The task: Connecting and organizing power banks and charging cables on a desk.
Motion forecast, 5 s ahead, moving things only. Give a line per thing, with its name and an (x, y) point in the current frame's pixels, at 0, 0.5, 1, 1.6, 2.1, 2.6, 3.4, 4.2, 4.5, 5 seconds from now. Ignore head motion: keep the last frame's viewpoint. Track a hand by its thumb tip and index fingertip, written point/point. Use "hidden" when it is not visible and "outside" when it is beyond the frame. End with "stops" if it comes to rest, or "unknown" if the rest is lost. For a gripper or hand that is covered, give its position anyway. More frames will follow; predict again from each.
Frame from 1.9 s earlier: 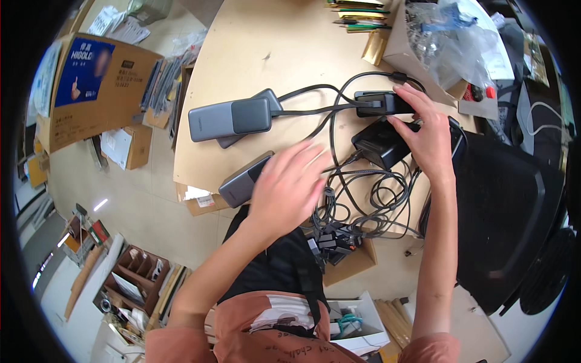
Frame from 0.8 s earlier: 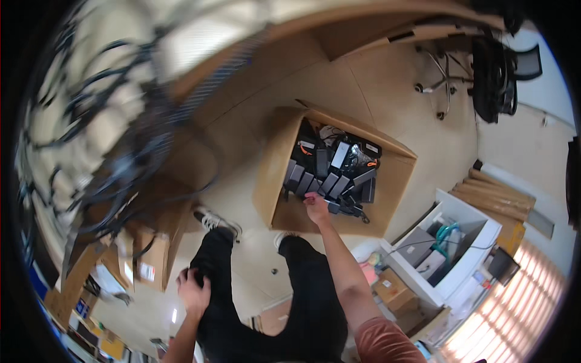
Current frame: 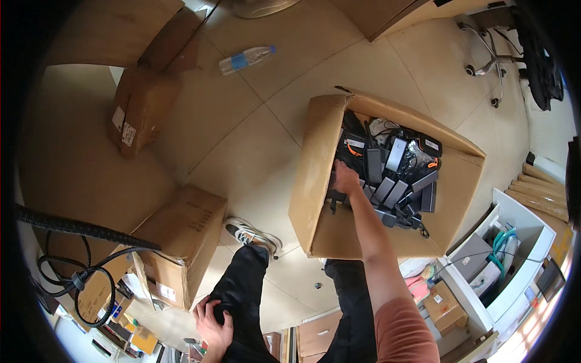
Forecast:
grey power bank with display: (337, 184) (348, 284) hidden hidden hidden hidden hidden hidden hidden hidden
left hand: (225, 314)/(218, 304) (238, 313)/(231, 305) unknown
right hand: (331, 188)/(336, 163) (358, 236)/(379, 223) outside unknown

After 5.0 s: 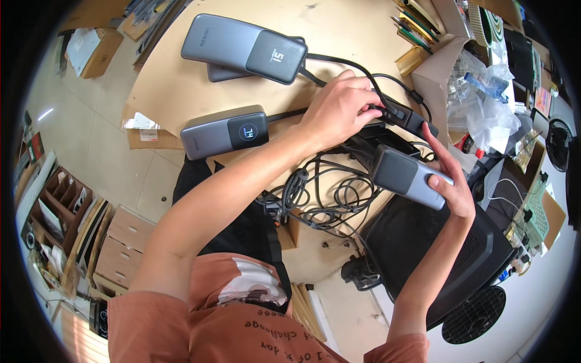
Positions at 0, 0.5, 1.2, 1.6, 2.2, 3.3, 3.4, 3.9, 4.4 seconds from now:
grey power bank with display: (225, 132) (225, 132) (225, 132) (225, 132) (227, 120) (225, 102) (224, 104) (256, 109) hidden
grey power bank with display: (410, 177) (411, 178) (415, 179) (416, 178) (265, 177) (248, 151) (246, 152) (222, 110) (221, 111)
left hand: (378, 116)/(377, 107) (379, 108)/(383, 99) (386, 117)/(389, 109) (342, 141)/(344, 112) (220, 142)/(221, 98) (210, 124)/(213, 85) (206, 121)/(213, 84) (182, 149)/(189, 87) (193, 133)/(205, 84)
right hand: (432, 180)/(428, 125) (434, 183)/(428, 127) (435, 181)/(427, 132) (437, 185)/(426, 142) (264, 201)/(259, 173) (237, 166)/(247, 152) (233, 167)/(245, 149) (208, 118)/(227, 120) (194, 164)/(202, 154)

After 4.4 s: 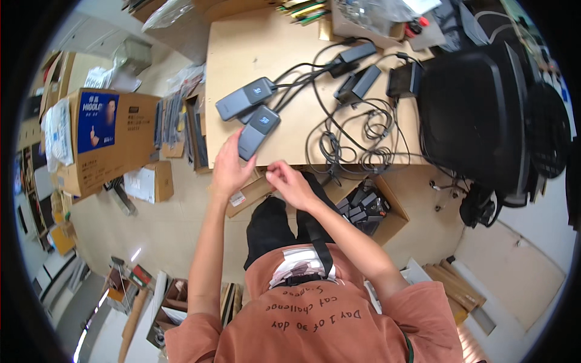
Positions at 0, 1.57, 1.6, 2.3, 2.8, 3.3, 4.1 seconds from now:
grey power bank with display: hidden (361, 215) (363, 220) (313, 262) (365, 195) (393, 78) (396, 71)
left hand: (255, 157)/(243, 130) (287, 233)/(285, 229) (287, 234)/(285, 230) (280, 261)/(303, 254) (300, 171)/(303, 155) (337, 84)/(334, 79) (339, 81)/(335, 72)
right hand: (268, 175)/(271, 170) (362, 216)/(366, 216) (362, 221)/(365, 219) (313, 279)/(308, 250) (376, 213)/(362, 191) (390, 75)/(363, 48) (391, 68)/(367, 49)

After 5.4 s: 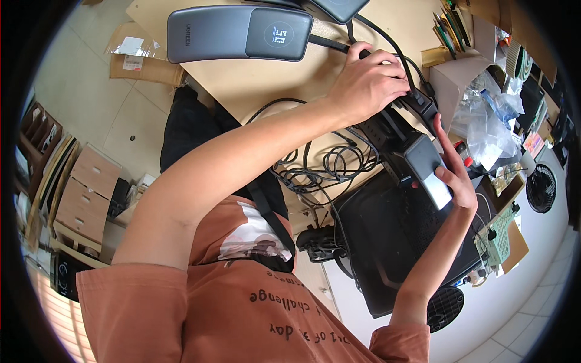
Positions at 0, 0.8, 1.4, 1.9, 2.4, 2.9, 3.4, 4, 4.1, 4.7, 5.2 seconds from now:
grey power bank with display: (427, 172) (430, 170) (433, 172) (294, 178) (259, 77) (246, 71) stops
grey power bank with display: hidden hidden hidden hidden hidden hidden hidden (221, 133) (221, 133) (215, 130) (225, 172)
left hand: (401, 93)/(403, 89) (402, 93)/(401, 86) (387, 106)/(399, 81) (289, 172)/(282, 124) (184, 130)/(186, 97) (111, 128)/(117, 112) (155, 137)/(159, 129) (163, 135)/(166, 118) (159, 137)/(164, 119) (155, 142)/(157, 124) (151, 144)/(149, 128)
right hand: (437, 175)/(436, 119) (437, 175)/(430, 126) (439, 172)/(433, 124) (289, 165)/(283, 141) (268, 80)/(258, 80) (260, 67)/(255, 84) (209, 107)/(210, 108) (210, 153)/(214, 151) (215, 139)/(227, 138) (209, 130)/(222, 131) (220, 177)/(230, 179)

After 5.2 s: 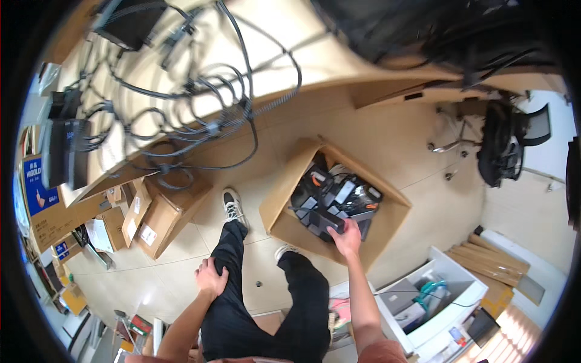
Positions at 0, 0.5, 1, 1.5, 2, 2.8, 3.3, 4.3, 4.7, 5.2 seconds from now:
grey power bank with display: (328, 221) (203, 290) (111, 272) (76, 228) (97, 222) (150, 139) (119, 186) (99, 148) stops
left hand: (227, 268)/(215, 258) (224, 315)/(173, 257) (114, 292)/(98, 244) (76, 256)/(60, 191) (93, 240)/(87, 187) (144, 160)/(141, 121) (118, 192)/(100, 162) (108, 107)/(97, 81) (118, 63)/(121, 53) (132, 55)/(132, 58)
right hand: (330, 230)/(344, 220) (216, 341)/(230, 308) (112, 280)/(105, 270) (68, 246)/(79, 232) (60, 171)/(69, 175) (167, 72)/(197, 51) (124, 85)/(128, 97) (157, 27)/(153, 48) (143, 38)/(159, 28) (155, 42)/(167, 35)

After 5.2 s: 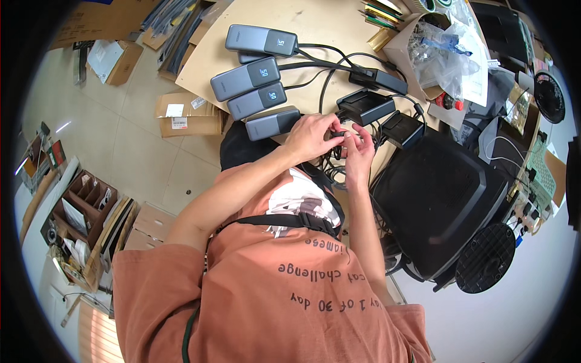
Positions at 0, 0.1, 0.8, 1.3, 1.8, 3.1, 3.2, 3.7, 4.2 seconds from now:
grey power bank with display: (273, 123) (273, 123) (273, 123) (273, 123) (273, 123) (251, 120) (255, 114) (263, 100) (230, 91)
left hand: (340, 139)/(337, 129) (339, 134)/(338, 123) (342, 120)/(343, 114) (343, 120)/(342, 114) (344, 120)/(346, 113) (249, 139)/(260, 104) (257, 129)/(267, 96) (263, 116)/(277, 95) (233, 171)/(240, 161)
right hand: (347, 133)/(350, 126) (348, 133)/(351, 128) (379, 114)/(399, 102) (379, 110)/(397, 104) (378, 111)/(394, 106) (377, 108)/(394, 103) (378, 108)/(394, 103) (378, 109)/(395, 104) (288, 197)/(290, 192)

